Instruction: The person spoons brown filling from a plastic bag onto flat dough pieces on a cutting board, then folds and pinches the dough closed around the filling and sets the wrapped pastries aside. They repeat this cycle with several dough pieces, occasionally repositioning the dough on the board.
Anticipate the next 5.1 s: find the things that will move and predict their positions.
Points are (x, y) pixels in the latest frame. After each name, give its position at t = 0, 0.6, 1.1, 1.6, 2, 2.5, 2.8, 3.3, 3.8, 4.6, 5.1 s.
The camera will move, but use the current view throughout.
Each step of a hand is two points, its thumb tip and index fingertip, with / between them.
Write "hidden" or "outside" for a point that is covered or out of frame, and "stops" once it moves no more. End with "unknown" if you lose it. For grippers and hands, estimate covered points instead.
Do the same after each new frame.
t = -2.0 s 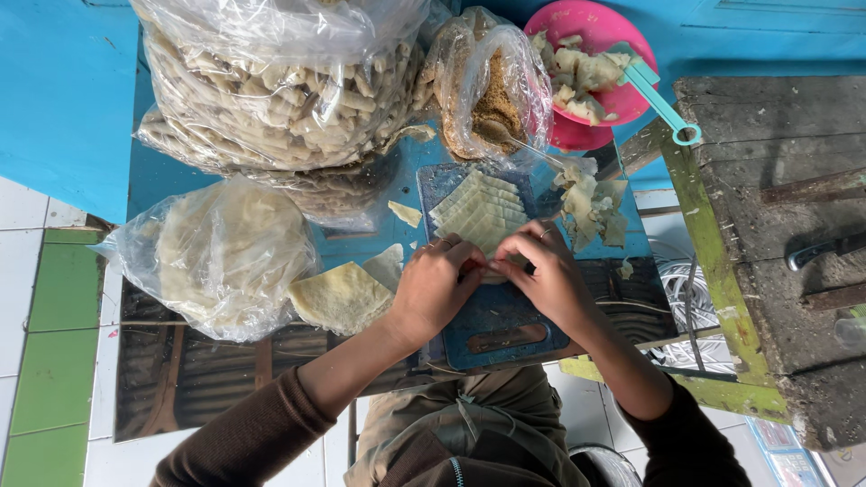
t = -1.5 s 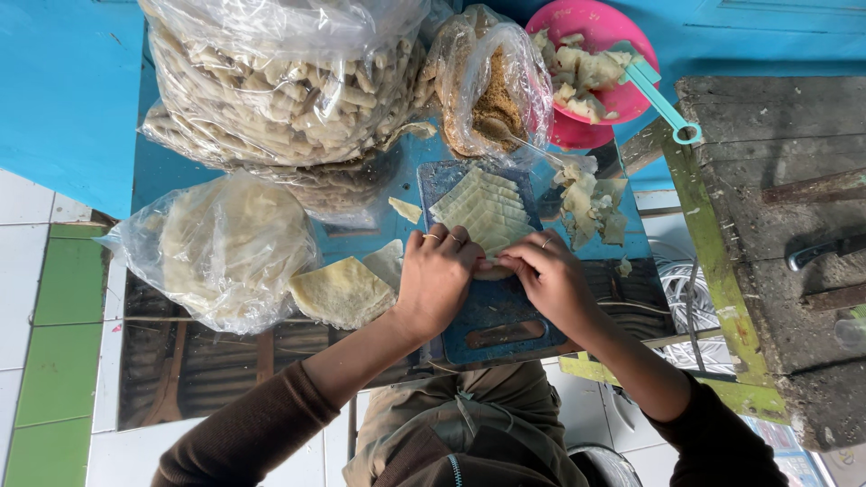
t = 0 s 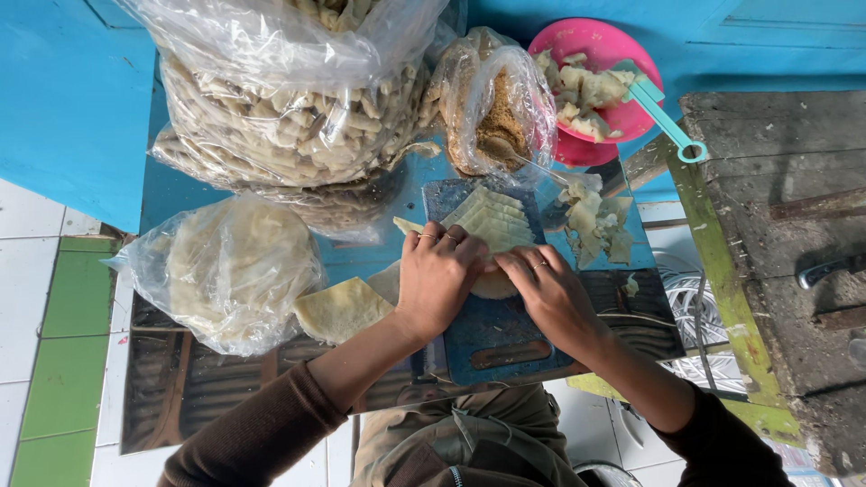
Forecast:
metal spoon: (522, 158) (522, 158) (522, 158) (522, 158) (518, 157) (521, 151) (520, 153) (521, 154) (520, 152) (525, 263) (534, 267)
pale dough wrapper: (494, 258) (507, 246) (532, 209) hidden hidden hidden hidden hidden hidden hidden hidden
left hand: (485, 267)/(480, 249) (489, 277)/(469, 263) (490, 275)/(476, 264) (479, 282)/(506, 259) (480, 268)/(490, 243) (470, 263)/(472, 244) (480, 279)/(476, 252) (480, 276)/(477, 248) (479, 276)/(476, 248) (494, 282)/(475, 242) (497, 289)/(475, 242)
right hand: (522, 280)/(499, 248) (528, 238)/(523, 212) (539, 218)/(554, 192) unknown

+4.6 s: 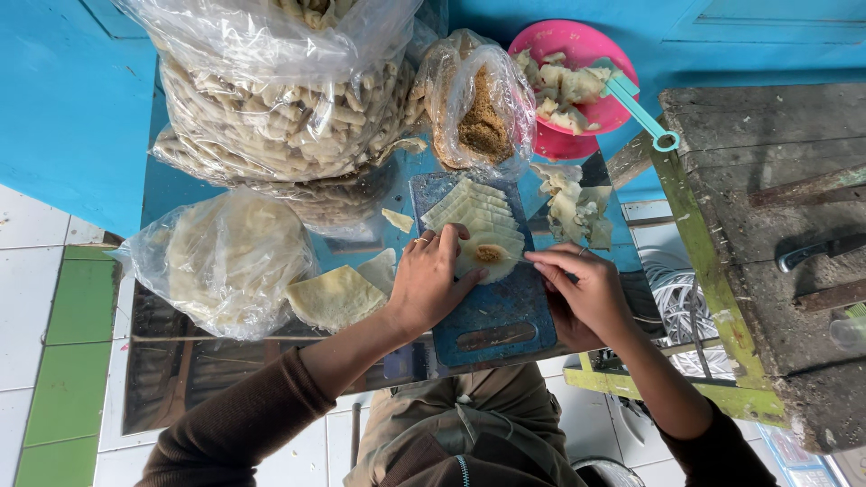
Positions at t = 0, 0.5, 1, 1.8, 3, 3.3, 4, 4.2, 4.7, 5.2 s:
metal spoon: (514, 257) (522, 260) (507, 143) (503, 154) stops
left hand: (483, 274)/(464, 236) (486, 281)/(464, 236) (484, 275)/(469, 236) (467, 285)/(471, 275) (462, 286)/(477, 273) (473, 271)/(475, 265) (475, 262)/(472, 254) (469, 268)/(471, 260) (474, 258)/(468, 251) (475, 251)/(469, 248)
right hand: (541, 270)/(531, 256) (547, 268)/(538, 256) (517, 136)/(514, 116) (508, 255)/(514, 243) (503, 267)/(502, 257) (499, 292)/(498, 265) (490, 267)/(498, 253) (491, 265)/(492, 255) (490, 260)/(494, 252) (489, 251)/(493, 241)

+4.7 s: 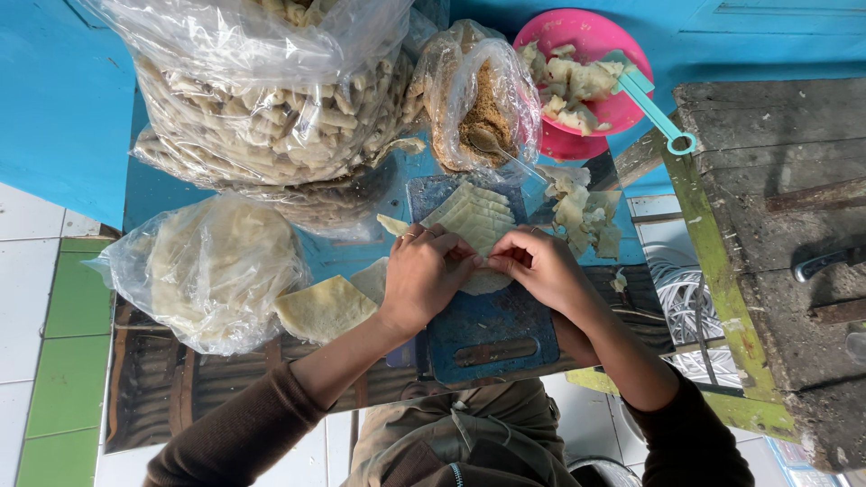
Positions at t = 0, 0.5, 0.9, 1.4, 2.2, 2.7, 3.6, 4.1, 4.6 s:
pale dough wrapper: (482, 262) (481, 254) (483, 249) (482, 244) (531, 209) hidden hidden hidden hidden
left hand: (474, 261)/(469, 254) (476, 254)/(470, 250) (474, 248)/(470, 240) (475, 239)/(461, 236) (473, 263)/(453, 242) (477, 256)/(466, 231) (468, 262)/(457, 239) (470, 263)/(456, 240) (480, 271)/(453, 241)
right hand: (492, 262)/(496, 254) (491, 254)/(495, 243) (490, 251)/(495, 237) (492, 242)/(499, 231) (541, 208)/(538, 192) (441, 15)/(457, 12) (504, 143)/(503, 129) (501, 141)/(500, 128) (517, 141)/(513, 128)

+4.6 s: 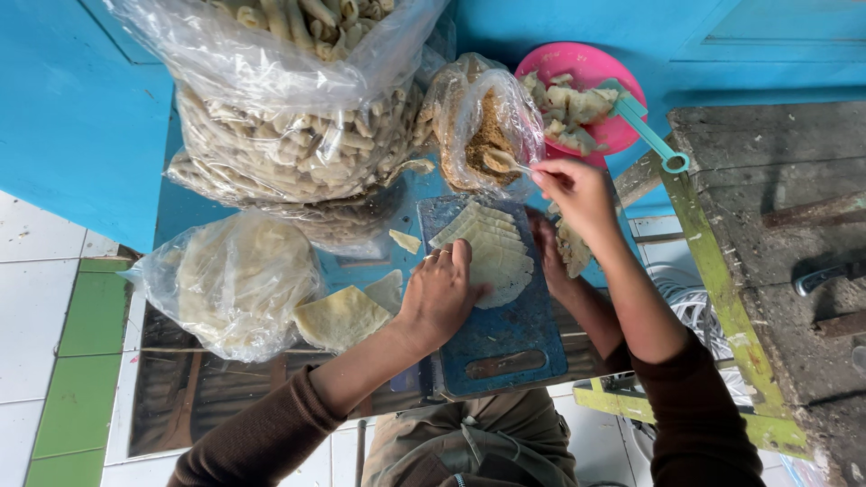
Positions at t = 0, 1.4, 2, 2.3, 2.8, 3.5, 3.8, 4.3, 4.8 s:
pale dough wrapper: (498, 277) (498, 277) (498, 274) (491, 278) (484, 275) (490, 269) (490, 272) (487, 262) (485, 265)
left hand: (487, 288)/(461, 259) (487, 300)/(477, 260) (475, 308)/(481, 288) (477, 301)/(483, 289) (480, 273)/(476, 263) (480, 272)/(470, 268) (481, 277)/(477, 273) (480, 261)/(471, 254) (482, 268)/(469, 264)
right hand: (521, 164)/(517, 152) (514, 218)/(527, 202) (517, 278)/(533, 253) (512, 291)/(513, 269) (490, 275)/(496, 256) (505, 270)/(512, 261) (506, 277)/(505, 267) (495, 263)/(498, 255) (504, 266)/(503, 257)

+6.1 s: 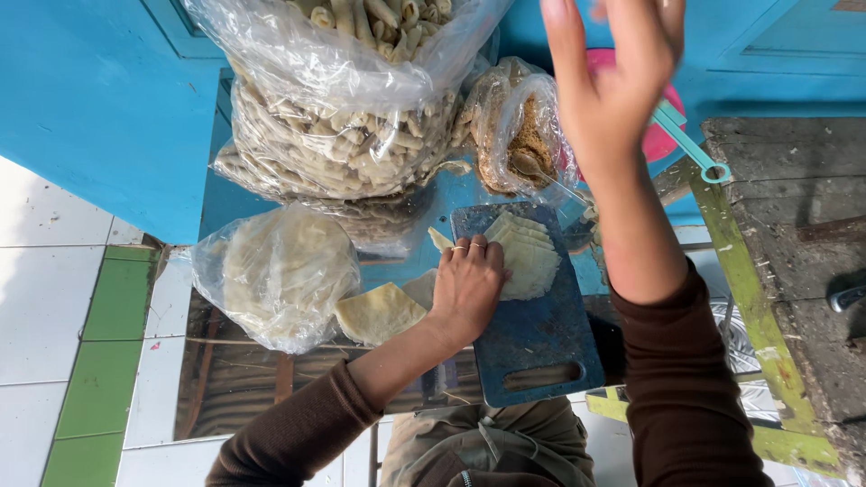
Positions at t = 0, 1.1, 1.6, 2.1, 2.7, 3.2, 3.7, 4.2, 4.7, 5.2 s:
metal spoon: (547, 176) (550, 174) (561, 237) (555, 274) (548, 181) stops
left hand: (508, 277)/(492, 259) (507, 288)/(493, 263) (513, 294)/(493, 261) (514, 296)/(494, 261) (516, 301)/(506, 260) (494, 299)/(498, 296) (494, 301)/(499, 298) (490, 302)/(501, 297) (503, 271)/(497, 265) (505, 287)/(497, 280)
right hand: (551, 3)/outside (546, 169)/(543, 156) (586, 249)/(578, 237) (587, 290)/(584, 277) (562, 187)/(578, 169) (538, 276)/(552, 263) (532, 280)/(544, 248) (523, 284)/(524, 251) (518, 277)/(520, 245) (523, 291)/(527, 273)

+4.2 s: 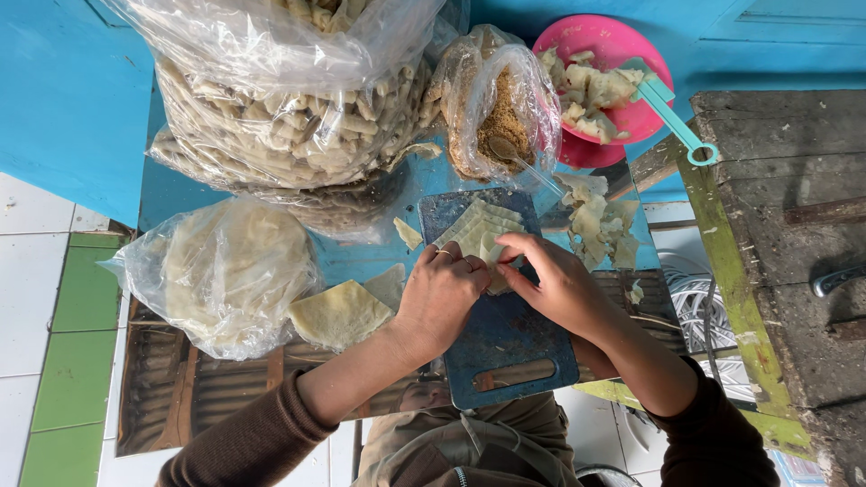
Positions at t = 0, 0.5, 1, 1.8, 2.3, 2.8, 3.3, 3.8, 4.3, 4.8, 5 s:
metal spoon: (524, 164) (524, 164) (524, 164) (524, 164) (524, 164) (524, 164) (524, 164) (524, 164) (524, 164) (528, 156) (538, 148)
pale dough wrapper: (494, 266) (490, 266) (490, 271) (486, 256) (489, 247) (489, 239) (491, 225) (545, 145) hidden hidden hidden
left hand: (467, 290)/(478, 285) (480, 258)/(474, 252) (482, 275)/(473, 267) (484, 254)/(474, 252) (483, 240)/(466, 242) (474, 240)/(476, 236) (472, 252)/(454, 236) (478, 243)/(465, 228) (489, 250)/(484, 226) (480, 250)/(474, 222) (476, 253)/(471, 228)
right hand: (501, 272)/(501, 237) (496, 264)/(498, 230) (501, 278)/(505, 259) (496, 257)/(501, 248) (493, 245)/(501, 237) (505, 244)/(499, 232) (509, 234)/(493, 211) (556, 133)/(553, 115) unknown

